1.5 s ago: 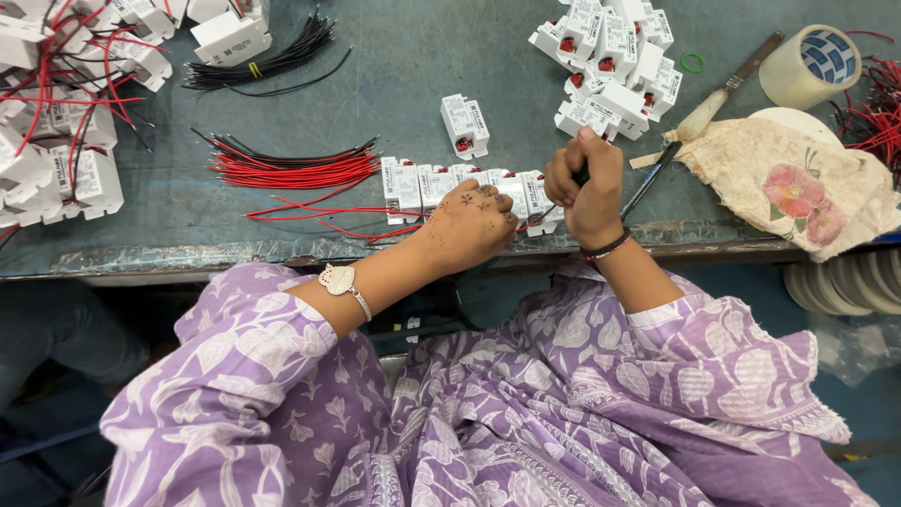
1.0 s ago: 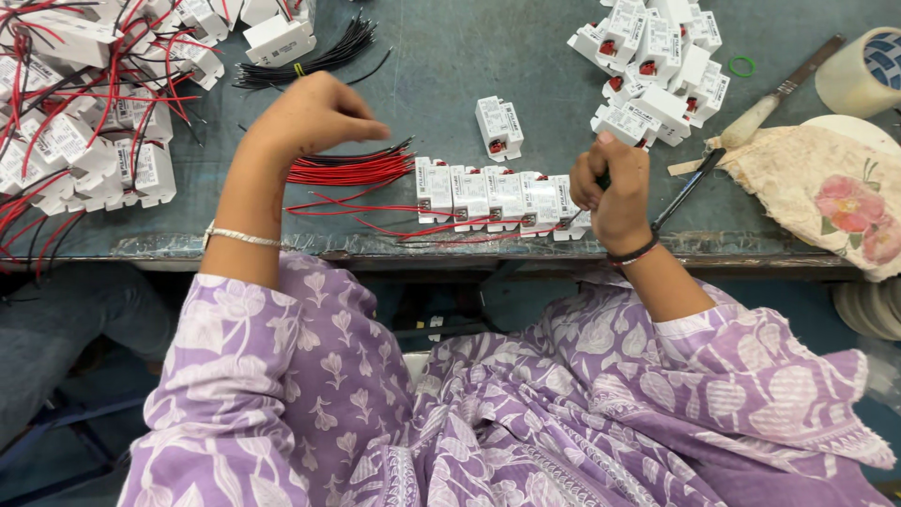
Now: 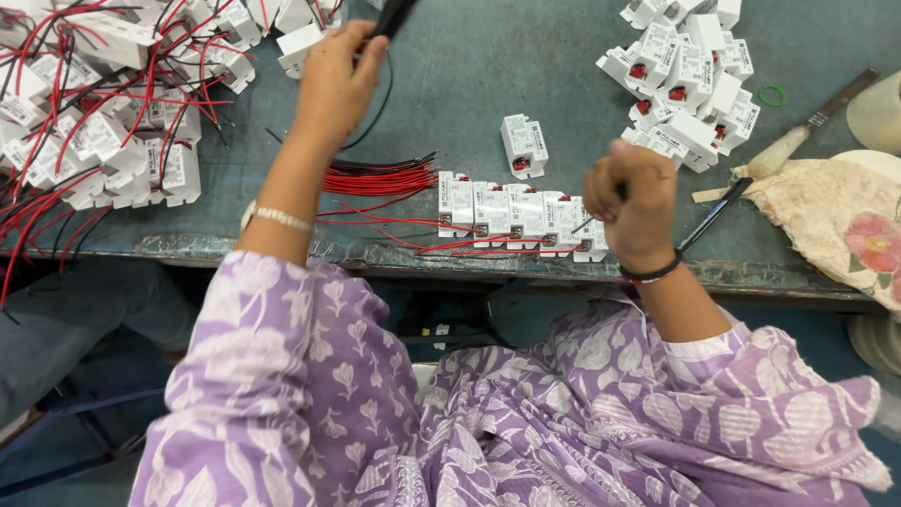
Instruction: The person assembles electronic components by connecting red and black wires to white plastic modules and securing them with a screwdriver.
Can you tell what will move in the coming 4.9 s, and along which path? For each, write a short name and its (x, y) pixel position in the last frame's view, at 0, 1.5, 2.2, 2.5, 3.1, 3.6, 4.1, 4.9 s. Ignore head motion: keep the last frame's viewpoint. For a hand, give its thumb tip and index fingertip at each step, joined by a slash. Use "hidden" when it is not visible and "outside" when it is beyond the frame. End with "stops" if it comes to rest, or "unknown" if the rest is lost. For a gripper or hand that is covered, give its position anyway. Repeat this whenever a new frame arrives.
green-handled screwdriver: (608, 201) (634, 194) (615, 212) (643, 204) (621, 215) (559, 213) (572, 226) (573, 218)
bundle of black wires: (380, 28) (644, 172) (603, 191) (646, 174) (624, 185) (551, 170) (345, 120) (359, 150)
left hand: (384, 47)/(379, 40) (599, 213)/(563, 245) (587, 227)/(555, 247) (580, 222)/(542, 253) (539, 236)/(502, 246) (537, 195)/(538, 161) (354, 131)/(349, 116) (377, 115)/(375, 113)
right hand: (623, 144)/(622, 195) (661, 136)/(651, 170) (606, 153)/(606, 188) (727, 114)/(712, 154) (644, 140)/(637, 177) (556, 157)/(543, 195) (571, 153)/(545, 188) (572, 150)/(550, 187)

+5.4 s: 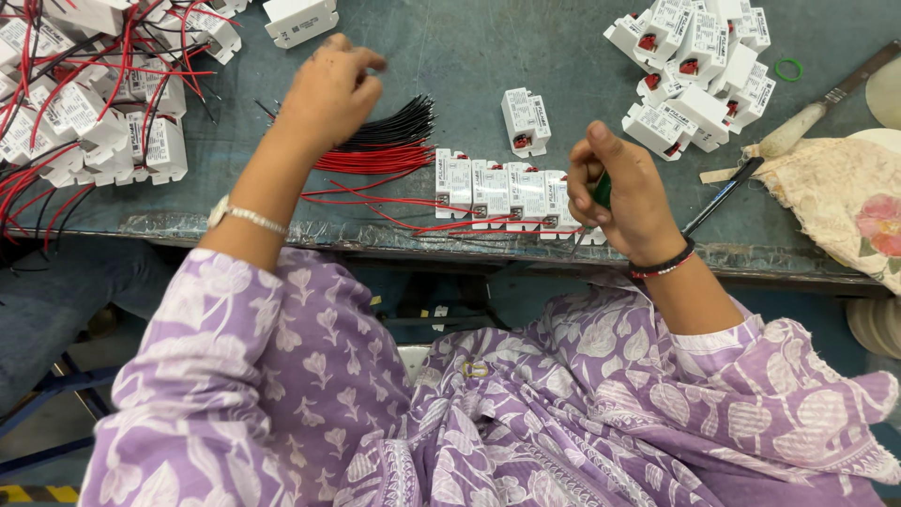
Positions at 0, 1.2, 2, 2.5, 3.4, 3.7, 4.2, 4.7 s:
green-handled screwdriver: (597, 201) (519, 171) (501, 198) (398, 343) (391, 334) (386, 343) (388, 346) (387, 359)
left hand: (372, 84)/(378, 69) (434, 178)/(429, 171) (465, 182)/(453, 165) (464, 179)/(458, 164) stops
right hand: (597, 132)/(574, 163) (573, 84)/(565, 151) (511, 128)/(522, 165) (393, 339)/(428, 293) (377, 329)/(417, 287) (371, 339)/(413, 293) (370, 344)/(416, 300) (373, 357)/(417, 307)

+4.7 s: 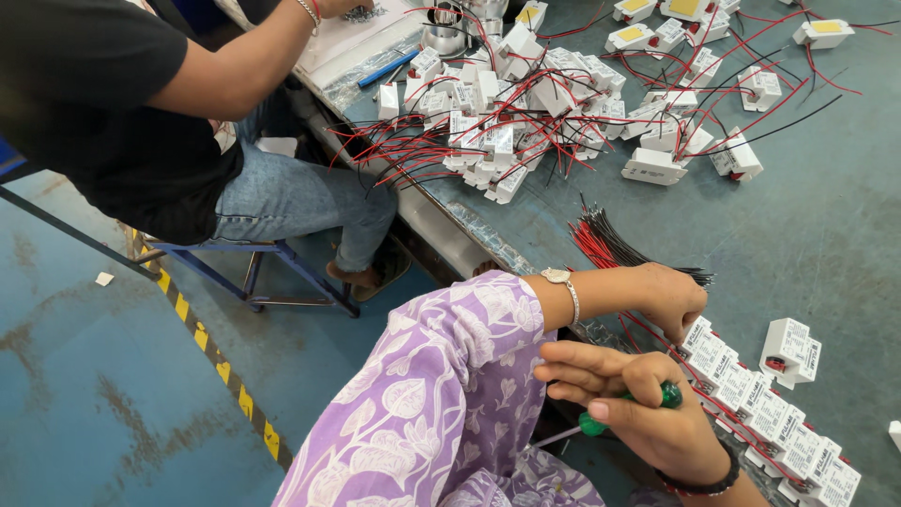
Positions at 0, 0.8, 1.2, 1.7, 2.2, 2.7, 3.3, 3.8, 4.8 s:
green-handled screwdriver: (602, 420) (602, 423) (602, 426) hidden hidden hidden hidden hidden (727, 341)
left hand: (670, 344)/(670, 332) (670, 350)/(669, 331) (670, 350)/(668, 330) (670, 345)/(665, 330) (669, 342)/(666, 326) (666, 340)/(668, 326) (667, 342)/(667, 327) (667, 344)/(664, 330) (648, 339)/(638, 328)
right hand: (599, 409)/(655, 406) (597, 414)/(655, 410) (599, 416)/(657, 411) (645, 400)/(660, 396) (578, 345)/(589, 339) (495, 321)/(501, 313) (527, 319)/(536, 311) (685, 308)/(709, 310) (730, 323)/(755, 329)

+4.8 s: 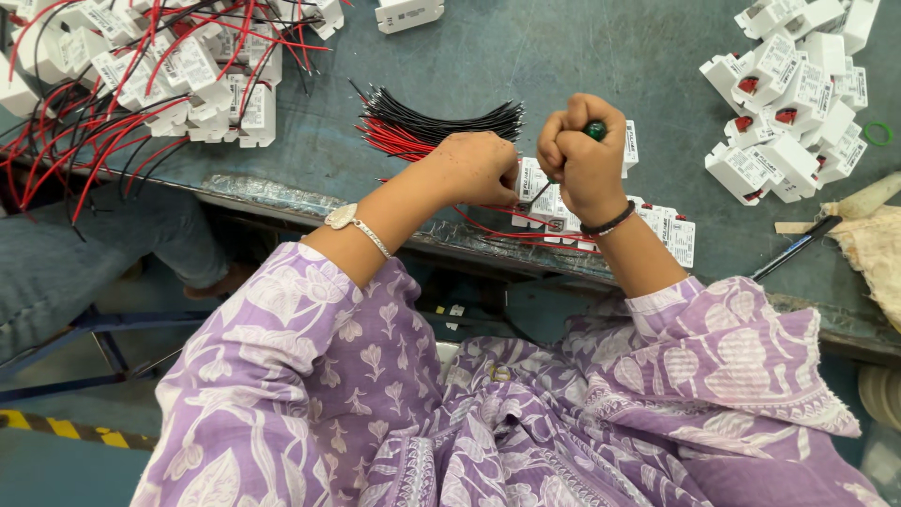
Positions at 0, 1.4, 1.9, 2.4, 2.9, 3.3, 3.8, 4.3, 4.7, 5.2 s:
green-handled screwdriver: (566, 165) (598, 174) (638, 206) (615, 205) (601, 203) (605, 202) (599, 206) (599, 203) (584, 207) (580, 208)
single black wire: hidden (496, 193) (462, 185) stops
single black wire: hidden hidden hidden hidden (501, 111) (498, 123) (510, 220) (508, 224) (504, 227) (514, 228)
left hand: (505, 201)/(493, 194) (515, 179)/(493, 174) (469, 118)/(463, 111) (488, 127)/(480, 110) (483, 119)/(481, 109) (488, 124)/(487, 120) (501, 216)/(501, 208) (496, 217)/(497, 213) (490, 213)/(492, 213) (514, 229)/(498, 219)
right hand: (561, 144)/(583, 138) (602, 160)/(629, 152) (639, 191)/(670, 189) (618, 187)/(648, 187) (602, 186)/(630, 187) (604, 186)/(633, 185) (600, 188)/(629, 189) (594, 187)/(622, 189) (576, 196)/(600, 197) (572, 196)/(596, 199)

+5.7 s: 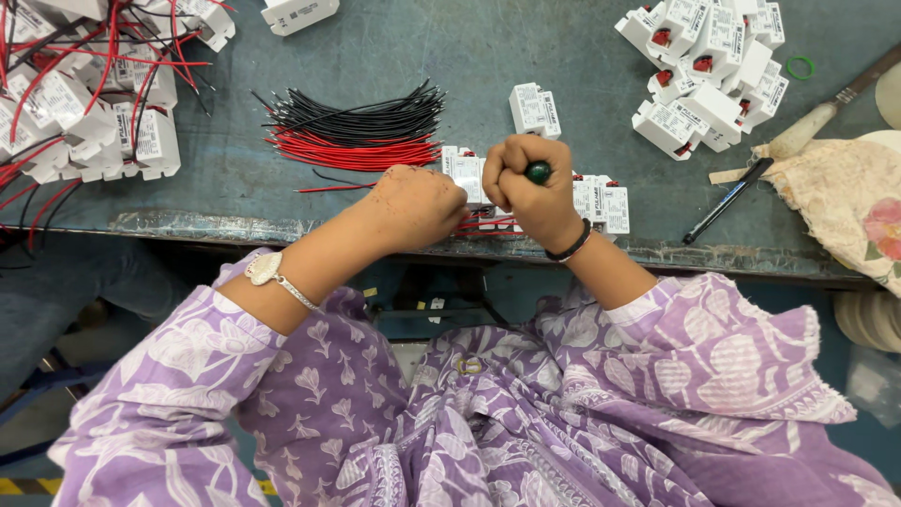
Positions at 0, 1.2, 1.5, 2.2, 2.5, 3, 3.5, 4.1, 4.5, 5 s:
green-handled screwdriver: (518, 190) (608, 173) (607, 175) (568, 183) (562, 184) (561, 182) (561, 181) (555, 181) stops
single black wire: hidden hidden (415, 89) (488, 204) (491, 211) (493, 202) (491, 195) (492, 203) (501, 202) (491, 193)
left hand: (464, 217)/(443, 212) (400, 106)/(398, 103) (403, 97)/(400, 93) (497, 218)/(490, 206) (494, 224)/(483, 221) (496, 205)/(485, 202) (493, 197)/(480, 195) (494, 210)/(483, 204) stops
right hand: (507, 177)/(532, 179) (607, 156)/(637, 158) (604, 157)/(635, 159) (564, 165)/(592, 169) (557, 164)/(584, 168) (556, 162)/(584, 167) (558, 159)/(584, 164) (550, 161)/(575, 165) (548, 158)/(573, 160) (545, 155)/(568, 157)

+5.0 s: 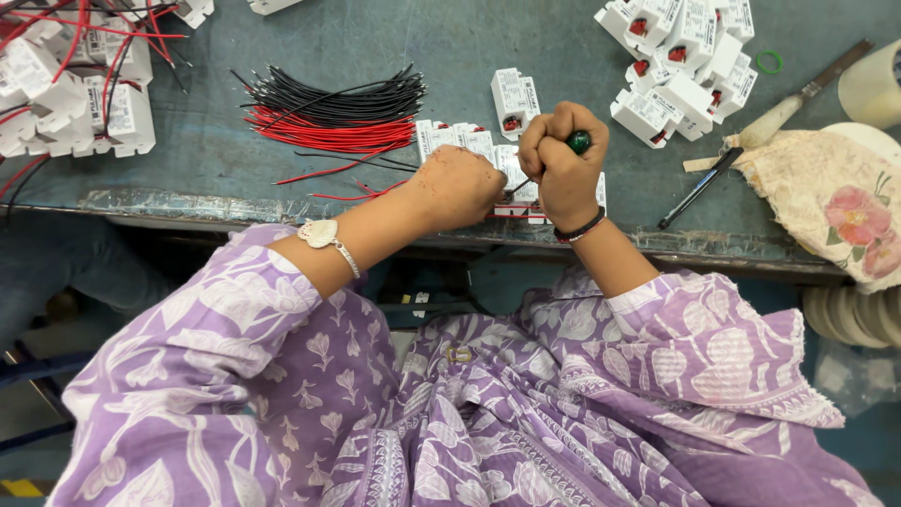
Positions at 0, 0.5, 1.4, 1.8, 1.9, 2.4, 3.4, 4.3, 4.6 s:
green-handled screwdriver: (549, 166) (546, 173) (621, 156) (588, 181) (586, 182) (579, 182) (635, 168) (628, 181) (611, 187)
single black wire: (489, 183) (471, 177) (465, 162) (461, 152) stops
single black wire: hidden hidden (512, 202) (521, 209) (521, 208) (524, 206) (509, 202) (441, 206) (441, 206)
left hand: (493, 199)/(480, 194) (463, 151)/(454, 143) (518, 200)/(514, 188) (512, 215)/(498, 211) (512, 214)/(497, 210) (518, 218)/(502, 211) (502, 206)/(486, 199) (430, 89)/(430, 83) (542, 221)/(528, 217)
right hand: (542, 147)/(565, 149) (544, 153)/(568, 154) (627, 130)/(659, 129) (587, 156)/(614, 161) (581, 159)/(609, 165) (572, 161)/(597, 166) (629, 146)/(646, 151) (632, 160)/(658, 162) (609, 163)/(636, 167)

